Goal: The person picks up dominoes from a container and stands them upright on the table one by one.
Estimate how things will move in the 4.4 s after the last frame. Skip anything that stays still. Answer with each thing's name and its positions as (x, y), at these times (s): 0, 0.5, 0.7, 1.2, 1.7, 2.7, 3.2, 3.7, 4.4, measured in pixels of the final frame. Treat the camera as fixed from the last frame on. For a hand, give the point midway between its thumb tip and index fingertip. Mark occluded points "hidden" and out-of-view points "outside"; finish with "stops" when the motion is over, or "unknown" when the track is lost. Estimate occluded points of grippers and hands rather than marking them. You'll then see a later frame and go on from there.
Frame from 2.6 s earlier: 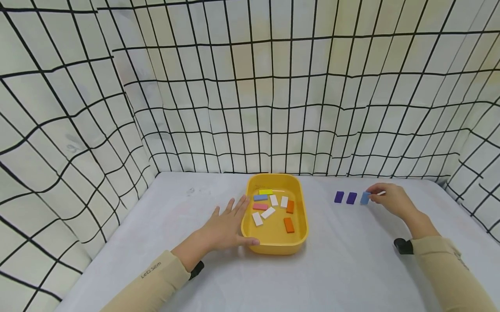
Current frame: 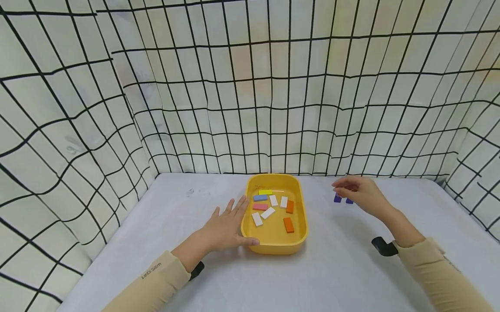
white domino: (268, 212) (268, 212) (268, 212) (268, 212) (268, 212) (268, 214) (269, 214) (270, 209) (274, 204)
right hand: (323, 189) (296, 197) (287, 200) (269, 208) (259, 213) (257, 215) (256, 216) (257, 211) (262, 206)

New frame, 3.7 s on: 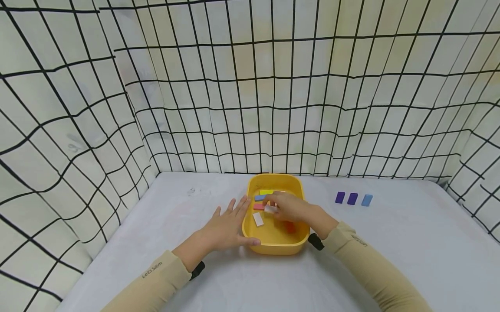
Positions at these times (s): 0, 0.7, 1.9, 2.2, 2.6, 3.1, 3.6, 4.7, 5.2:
white domino: (271, 209) (276, 204) (303, 192) (314, 190) (337, 191) (362, 194) (380, 194) (383, 200) (382, 201)
right hand: (258, 211) (263, 206) (291, 191) (303, 190) (325, 192) (351, 193) (370, 191) (374, 198) (377, 196)

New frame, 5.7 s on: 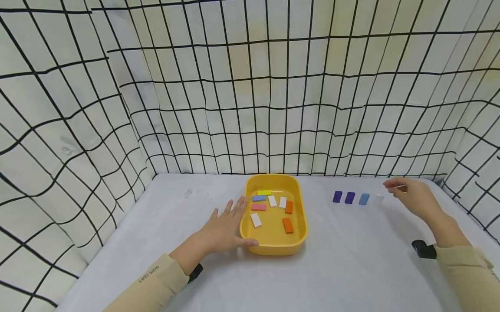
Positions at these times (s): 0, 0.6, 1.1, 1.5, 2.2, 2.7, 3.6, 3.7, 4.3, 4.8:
orange domino: (287, 225) (287, 225) (287, 225) (287, 225) (287, 225) (287, 225) (279, 223) (279, 223) (274, 213) (278, 205)
right hand: (376, 188) (348, 187) (325, 192) (303, 201) (275, 217) (272, 223) (269, 225) (268, 225) (261, 217) (266, 207)

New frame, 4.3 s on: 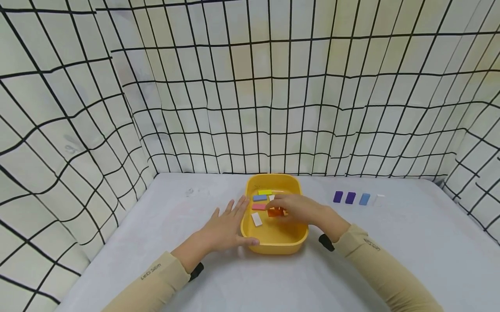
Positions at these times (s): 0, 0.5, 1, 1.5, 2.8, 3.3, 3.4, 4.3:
orange domino: (275, 212) (279, 205) (287, 197) (296, 192) (340, 198) (341, 201) (341, 202) (340, 205)
right hand: (262, 216) (267, 207) (274, 199) (282, 194) (327, 198) (329, 201) (330, 201) (332, 204)

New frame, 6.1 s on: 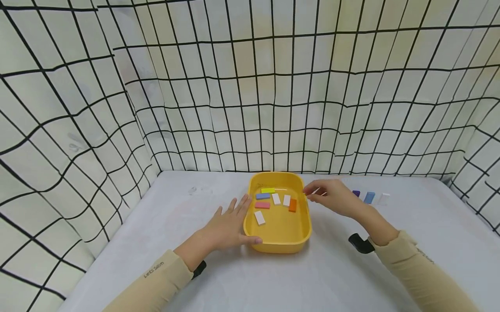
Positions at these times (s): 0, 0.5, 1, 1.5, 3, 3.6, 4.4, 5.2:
white domino: (259, 218) (259, 218) (259, 218) (259, 218) (260, 220) (258, 220) (265, 217) (292, 204)
right hand: (295, 196) (266, 209) (251, 216) (248, 219) (250, 221) (247, 221) (254, 213) (282, 204)

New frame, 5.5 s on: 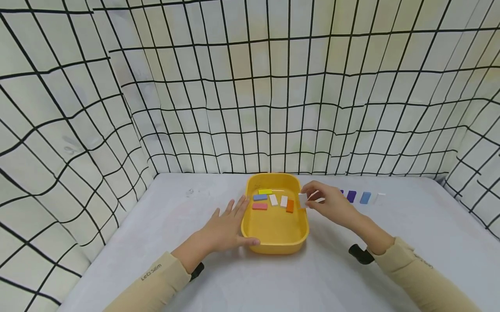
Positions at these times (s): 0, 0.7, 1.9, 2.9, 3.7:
white domino: (303, 200) (337, 195) (355, 203) (354, 205) hidden
right hand: (294, 199) (327, 196) (344, 201) (349, 192) (307, 192)

